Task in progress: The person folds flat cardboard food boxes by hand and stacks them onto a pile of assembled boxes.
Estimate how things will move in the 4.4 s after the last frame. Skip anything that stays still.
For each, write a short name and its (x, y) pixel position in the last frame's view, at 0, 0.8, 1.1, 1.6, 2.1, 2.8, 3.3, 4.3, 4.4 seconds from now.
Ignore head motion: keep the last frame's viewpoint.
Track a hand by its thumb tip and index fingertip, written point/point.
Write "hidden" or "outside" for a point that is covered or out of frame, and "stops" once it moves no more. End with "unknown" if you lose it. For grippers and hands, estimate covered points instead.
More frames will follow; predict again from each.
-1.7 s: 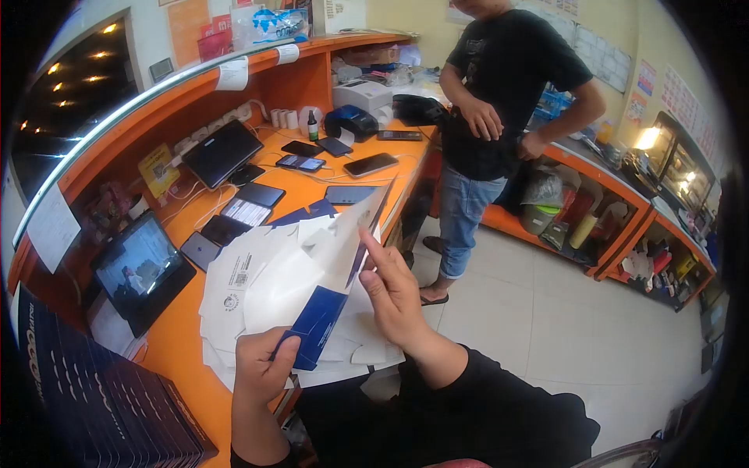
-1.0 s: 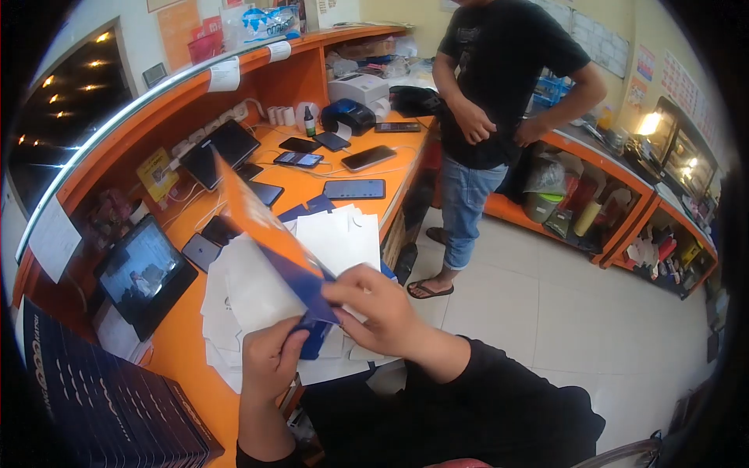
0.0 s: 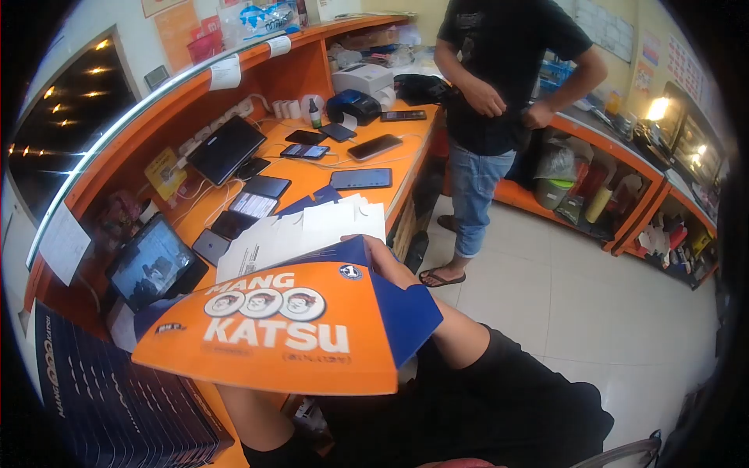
orange and navy cardboard food box: (287, 318) (330, 270) (335, 257) (314, 252) (306, 269) hidden hidden hidden hidden
left hand: (196, 314)/(189, 304) (279, 310)/(244, 267) (345, 367)/(258, 269) (323, 349)/(254, 275) (309, 334)/(255, 268) unknown
right hand: (347, 295)/(346, 240) (391, 263)/(378, 231) (397, 253)/(377, 228) (387, 236)/(361, 225) (366, 308)/(378, 219) outside/(115, 463) unknown

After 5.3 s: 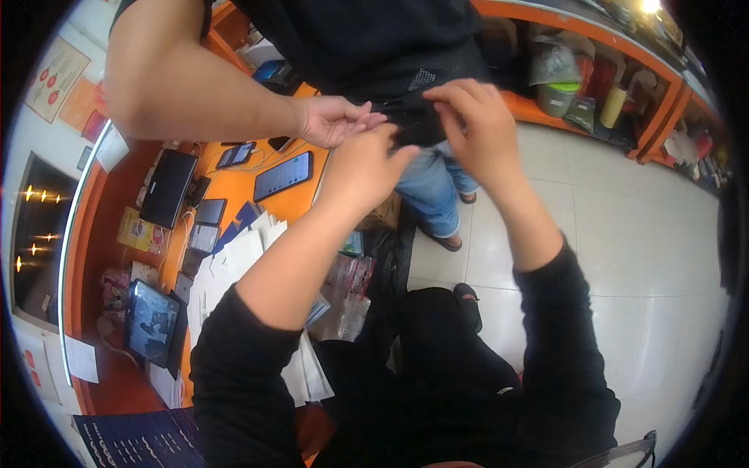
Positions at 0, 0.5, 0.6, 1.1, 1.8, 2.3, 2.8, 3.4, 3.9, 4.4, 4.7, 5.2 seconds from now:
orange and navy cardboard food box: (228, 271) (228, 271) (228, 271) (228, 271) (228, 271) (228, 271) (254, 313) (250, 313) (243, 310) (244, 308) (244, 300) (240, 292)
left hand: (413, 151)/(389, 131) (401, 97)/(399, 101) (402, 96)/(398, 100) (333, 103)/(330, 109) (260, 368)/(258, 352) (245, 423)/(232, 412) (256, 399)/(249, 374) (252, 396)/(245, 377) (247, 390)/(246, 377) (243, 382)/(246, 372) (237, 379)/(235, 369) (207, 369)/(209, 363)
right hand: (443, 110)/(434, 97) (424, 100)/(420, 86) (423, 99)/(426, 91) (421, 94)/(425, 91) outside outside outside (252, 401)/(250, 378) (252, 387)/(253, 379) (245, 385)/(251, 375) (248, 374)/(246, 359) (216, 360)/(214, 349)

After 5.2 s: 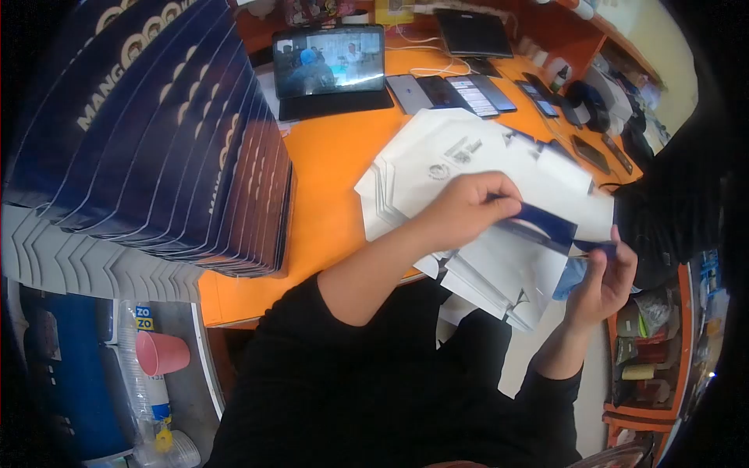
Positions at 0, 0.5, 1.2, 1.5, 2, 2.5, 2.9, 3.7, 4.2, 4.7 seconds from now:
orange and navy cardboard food box: (509, 181) (519, 199) (538, 195) (540, 169) (554, 239) (543, 228) (552, 211) (521, 245) (545, 253) (558, 120)
left hand: (514, 210)/(516, 207) (518, 237)/(522, 238) (554, 267)/(571, 252) (584, 325)/(585, 324) (528, 308)/(526, 294) (538, 322)/(540, 298) (560, 284)/(584, 250) (475, 234)/(472, 197) (480, 356)/(481, 232) (528, 318)/(384, 248)
right hand: (595, 246)/(608, 243) (626, 233)/(631, 215) (530, 423)/(532, 394) (597, 344)/(617, 290) (602, 287)/(624, 267) (571, 311)/(582, 301) (587, 292)/(602, 248) (588, 279)/(596, 249) (594, 391)/(608, 260) (620, 411)/(706, 213)

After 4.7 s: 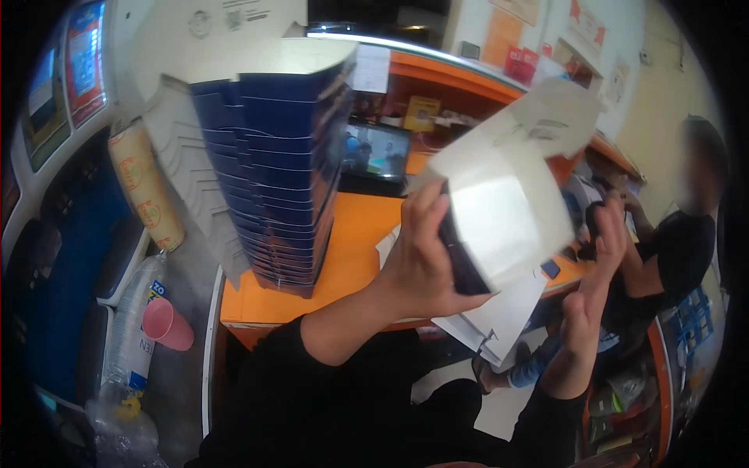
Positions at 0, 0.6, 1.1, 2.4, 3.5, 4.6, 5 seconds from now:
orange and navy cardboard food box: (503, 193) outside (240, 50) (255, 60) stops
orange and navy cardboard food box: (497, 316) (497, 316) (497, 316) (500, 258) (491, 280) (523, 258) (516, 259)
left hand: (492, 287)/(450, 193) (289, 91)/(277, 74) (284, 95)/(281, 84) (478, 305)/(485, 293) (487, 301)/(487, 300) (523, 288)/(529, 285) (546, 328)/(532, 337)
right hand: (556, 308)/(586, 217) outside (222, 77)/(247, 48) (486, 297)/(481, 300) (543, 320)/(551, 316) (523, 417)/(523, 380) (564, 360)/(571, 327)

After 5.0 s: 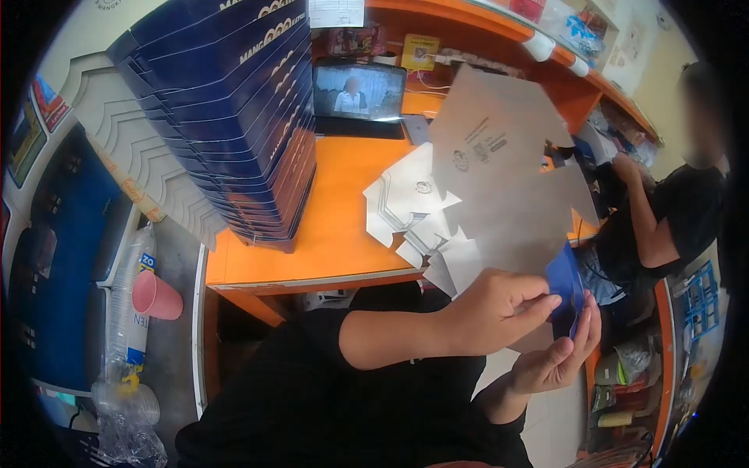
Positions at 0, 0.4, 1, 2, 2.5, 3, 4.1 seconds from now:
orange and navy cardboard food box: (515, 211) (524, 208) (548, 276) (502, 198) (515, 249) (516, 259) (537, 249)
left hand: (550, 303)/(533, 311) (555, 327)/(547, 328) (500, 360)/(521, 350) (514, 292)/(513, 275) (474, 182)/(481, 156) (471, 242)/(467, 232) (475, 335)/(480, 214)
right hand: (568, 346)/(581, 304) (563, 349)/(578, 310) (608, 328)/(624, 310) (550, 280)/(544, 247) (570, 287)/(574, 255) (559, 279)/(568, 261) (545, 374)/(584, 276)

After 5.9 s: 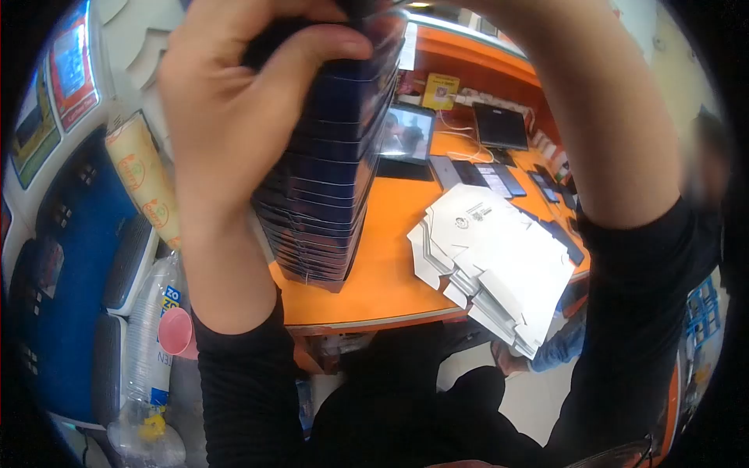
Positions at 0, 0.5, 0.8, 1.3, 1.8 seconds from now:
left hand: (316, 40)/(319, 24) (263, 53)/(239, 31) (364, 166)/(283, 98) (329, 301)/(323, 287) (337, 306)/(334, 293)
right hand: (261, 6)/outside (267, 47)/(258, 39) (426, 209)/(414, 204) (403, 247)/(384, 236) (399, 243)/(384, 234)

